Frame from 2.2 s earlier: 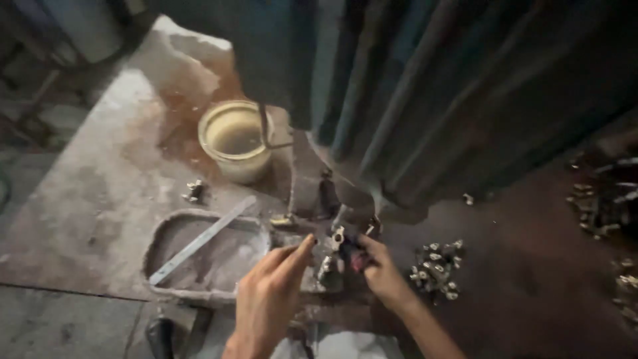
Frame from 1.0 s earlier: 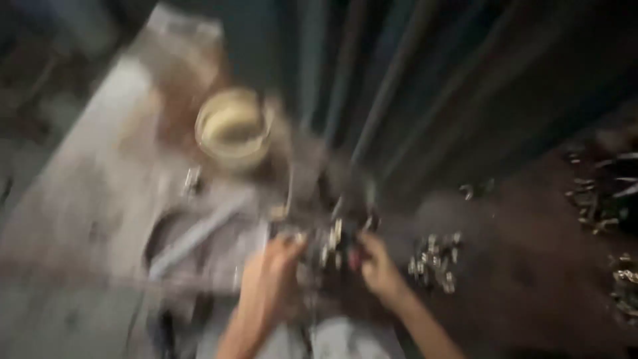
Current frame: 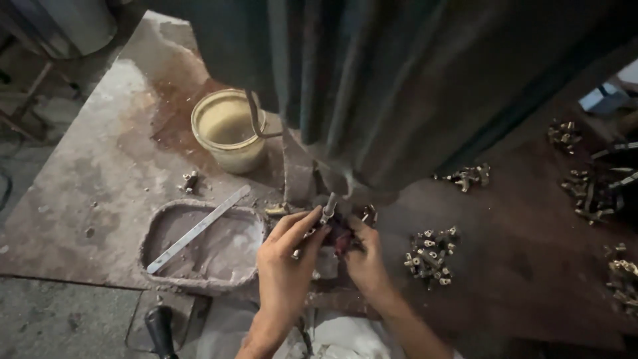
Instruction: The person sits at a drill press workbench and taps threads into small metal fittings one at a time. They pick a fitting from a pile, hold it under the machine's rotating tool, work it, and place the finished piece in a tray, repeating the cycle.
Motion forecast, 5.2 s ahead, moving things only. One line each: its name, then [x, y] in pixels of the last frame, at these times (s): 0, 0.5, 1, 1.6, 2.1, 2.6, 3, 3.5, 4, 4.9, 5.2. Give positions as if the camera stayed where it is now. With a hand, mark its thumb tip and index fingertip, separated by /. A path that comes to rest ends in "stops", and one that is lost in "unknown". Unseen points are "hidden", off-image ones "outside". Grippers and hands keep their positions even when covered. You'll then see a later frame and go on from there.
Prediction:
dark rag with red patch: [341, 235] [333, 231] [341, 215] [340, 219] [339, 221] [334, 220] [342, 227] [349, 233] [350, 233] [348, 225] [343, 235]
small brass valve fitting: hidden hidden [367, 292] [328, 263] [339, 271] [328, 245] [313, 252] [293, 260] [274, 269] [301, 244] [299, 248]
left hand: [325, 231]/[318, 207] [390, 295]/[397, 279] [364, 295]/[365, 280] [332, 272]/[333, 249] [334, 296]/[349, 271] [336, 268]/[343, 247] [346, 304]/[362, 281] [238, 276]/[244, 264] [266, 283]/[267, 274] [301, 258]/[296, 242] [299, 256]/[295, 239]
right hand: [340, 239]/[339, 218] [343, 244]/[337, 231] [338, 230]/[319, 213] [350, 230]/[331, 218] [354, 231]/[344, 205] [346, 228]/[337, 202] [352, 241]/[352, 214] [352, 256]/[360, 224] [357, 251]/[363, 222] [354, 245]/[359, 216] [353, 245]/[357, 219]

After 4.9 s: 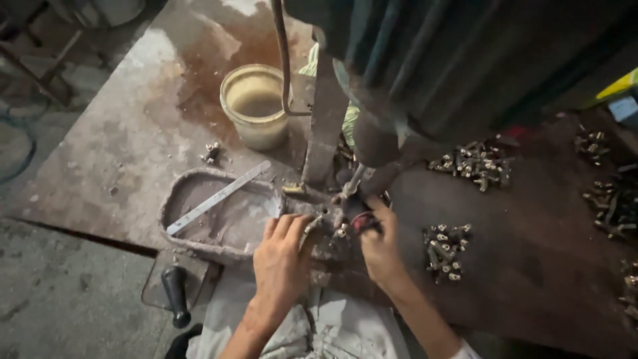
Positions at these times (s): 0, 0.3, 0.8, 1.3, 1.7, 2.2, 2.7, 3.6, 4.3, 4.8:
dark rag with red patch: [360, 212] [353, 222] [357, 218] [354, 227] [354, 229] [336, 237] [353, 233] [303, 214] [315, 208] [316, 195]
small brass valve fitting: [349, 189] [342, 199] [344, 198] [339, 209] [341, 213] [258, 104] hidden hidden hidden hidden
small brass valve fitting: [315, 224] [312, 228] [321, 201] [309, 209] [313, 220] [317, 229] [341, 207] [293, 193] [325, 195] [335, 194]
small brass valve fitting: hidden hidden hidden hidden hidden hidden hidden [408, 256] [339, 251] [335, 247]
left hand: [314, 238]/[311, 221] [311, 237]/[309, 219] [314, 218]/[296, 177] [314, 219]/[307, 194] [305, 237]/[320, 202] [260, 139]/[253, 121] [335, 222]/[336, 197] [396, 263]/[399, 243] [337, 267]/[356, 243] [358, 266]/[362, 249]
right hand: [364, 232]/[371, 204] [364, 232]/[368, 207] [361, 239]/[368, 209] [362, 231]/[364, 205] [372, 242]/[367, 212] [362, 262]/[342, 244] [355, 249]/[361, 225] [319, 234]/[323, 203] [340, 200]/[337, 190] [317, 205]/[326, 200]

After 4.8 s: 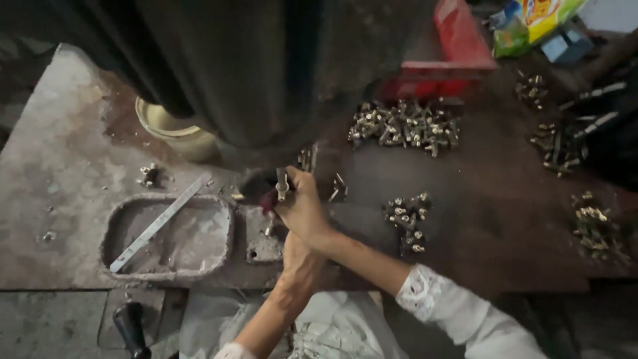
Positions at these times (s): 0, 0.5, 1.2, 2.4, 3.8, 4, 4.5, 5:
dark rag with red patch: [262, 190] [265, 190] [274, 185] [278, 178] [281, 200] [278, 209] [286, 232] [273, 202]
small brass valve fitting: [282, 185] [285, 182] [293, 183] [297, 182] [299, 203] [295, 208] [167, 116] hidden
small brass valve fitting: [292, 239] [289, 236] [268, 244] [252, 268] [261, 236] [261, 236] [255, 230] [267, 212]
left hand: [325, 252]/[326, 234] [293, 249]/[289, 228] [264, 267]/[271, 250] [267, 264]/[260, 253] [242, 210]/[246, 187] [243, 229]/[250, 203] [171, 165]/[152, 136] [287, 226]/[269, 197]
right hand: [267, 200]/[273, 194] [275, 203]/[279, 201] [275, 190]/[279, 179] [282, 196]/[286, 186] [287, 195]/[292, 195] [288, 202]/[285, 193] [312, 246]/[292, 234] [281, 219]/[278, 198]

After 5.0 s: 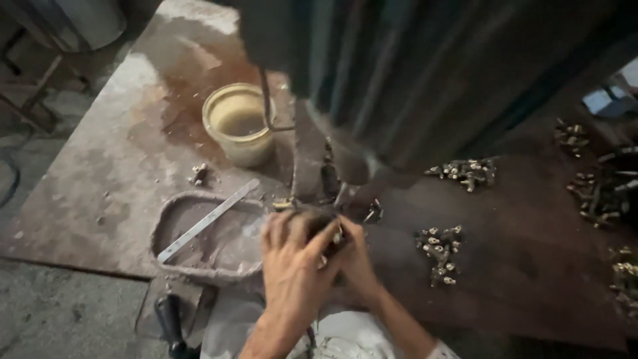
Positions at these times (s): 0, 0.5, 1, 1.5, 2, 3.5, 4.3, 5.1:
dark rag with red patch: [321, 223] [324, 219] [321, 215] [322, 220] [305, 204] [317, 216] [319, 207] [323, 208]
small brass valve fitting: [337, 235] [344, 217] [342, 213] [345, 220] [336, 204] [348, 210] [337, 214] [337, 215]
small brass valve fitting: hidden hidden hidden hidden hidden hidden [234, 276] [281, 288]
left hand: [346, 250]/[334, 220] [313, 292]/[309, 265] [333, 308]/[333, 286] [339, 322]/[340, 299] [352, 334]/[360, 307] [323, 273]/[328, 247] [240, 273]/[244, 264] [292, 288]/[289, 278]
right hand: [327, 241]/[326, 220] [318, 224]/[327, 223] [320, 224]/[329, 221] [327, 221]/[334, 217] [311, 216]/[330, 199] [321, 225]/[311, 219] [319, 218]/[330, 211] [320, 219]/[323, 211]

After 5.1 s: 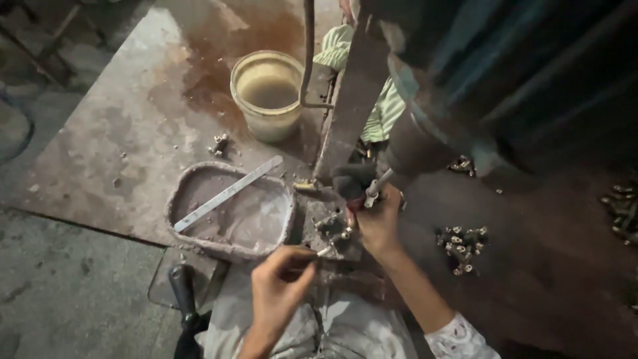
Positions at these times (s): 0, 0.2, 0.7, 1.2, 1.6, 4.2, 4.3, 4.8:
dark rag with red patch: [352, 185] [356, 181] [355, 182] [351, 184] [340, 194] hidden hidden [484, 222]
small brass valve fitting: [302, 260] [311, 259] [333, 217] [312, 248] hidden [345, 234] stops
left hand: [313, 263]/[311, 252] [324, 259]/[320, 246] [331, 234]/[332, 212] [320, 258]/[315, 237] [357, 232]/[380, 207] [332, 282]/[335, 262] [319, 290]/[325, 264] [320, 300]/[326, 278]
right hand: [347, 196]/[352, 188] [354, 199]/[365, 191] [354, 200]/[365, 191] [349, 202]/[361, 196] [351, 209]/[364, 213] [624, 250]/[632, 213] [599, 257]/[611, 221] [480, 238]/[491, 214]

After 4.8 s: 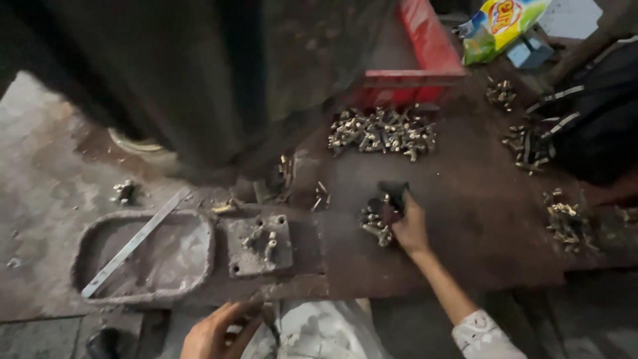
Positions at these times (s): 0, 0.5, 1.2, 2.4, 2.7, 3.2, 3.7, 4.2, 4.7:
dark rag with red patch: [394, 197] [419, 109] [395, 157] [344, 189] [377, 166] [362, 187] [360, 177] [274, 249] [295, 220]
small brass valve fitting: [270, 246] [270, 246] [270, 246] [270, 246] [270, 246] [270, 246] [270, 246] [252, 243] [275, 196]
bunch of brass fittings: [411, 134] [403, 127] [386, 181] [372, 234] [378, 223] [371, 229] [365, 220] [368, 215] [368, 215]
left hand: [256, 323]/[259, 300] [259, 324]/[254, 305] [381, 276]/[354, 226] [384, 269]/[350, 220] [379, 266]/[347, 220] [381, 266]/[346, 222] [375, 274]/[340, 231] [276, 301]/[259, 280] [264, 225]/[254, 204]
right hand: [395, 212]/[397, 188] [407, 112]/[429, 103] [395, 165]/[396, 150] [347, 199]/[338, 180] [374, 170]/[368, 160] [383, 204]/[370, 173] [372, 186]/[358, 177] [294, 251]/[275, 237] [308, 235]/[304, 212]

